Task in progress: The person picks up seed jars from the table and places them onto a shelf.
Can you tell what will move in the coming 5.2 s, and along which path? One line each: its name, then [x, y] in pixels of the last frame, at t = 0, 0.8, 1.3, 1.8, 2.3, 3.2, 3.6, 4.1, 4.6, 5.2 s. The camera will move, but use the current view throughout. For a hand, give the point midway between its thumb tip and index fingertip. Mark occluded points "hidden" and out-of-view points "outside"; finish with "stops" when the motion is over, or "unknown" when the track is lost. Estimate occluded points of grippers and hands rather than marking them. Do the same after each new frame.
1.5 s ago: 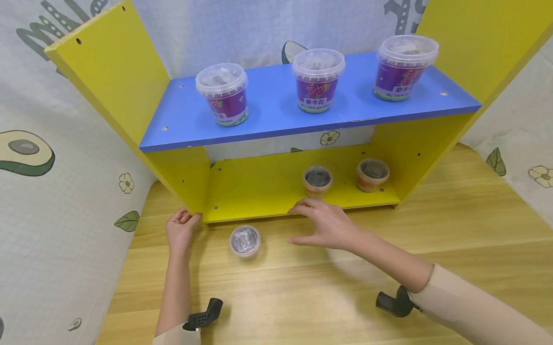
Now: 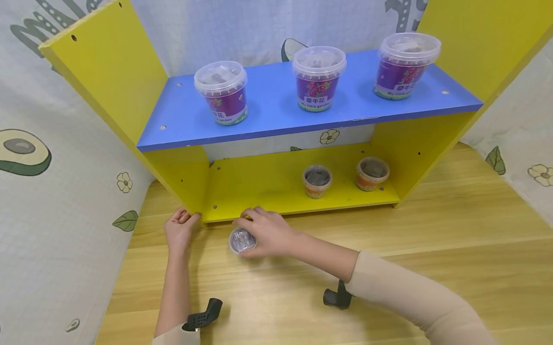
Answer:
small orange seed jar with clear lid: [245, 241] [247, 241] [258, 226] [262, 225] [269, 227] [267, 219] [264, 216] [256, 210] [251, 204] [244, 197]
right hand: [245, 242] [249, 244] [260, 231] [265, 230] [271, 232] [269, 223] [266, 221] [258, 215] [253, 208] [246, 201]

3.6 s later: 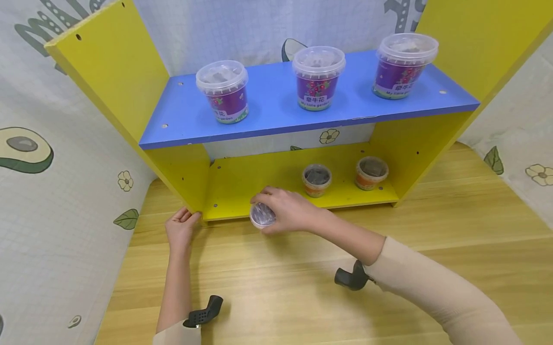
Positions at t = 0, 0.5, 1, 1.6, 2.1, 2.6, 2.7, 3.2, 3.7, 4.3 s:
small orange seed jar with clear lid: [264, 215] [256, 209] [251, 202] [245, 196] stops
right hand: [266, 219] [258, 213] [253, 206] [247, 200] [245, 198] [244, 197] [244, 196] [244, 194] [244, 192] [254, 193]

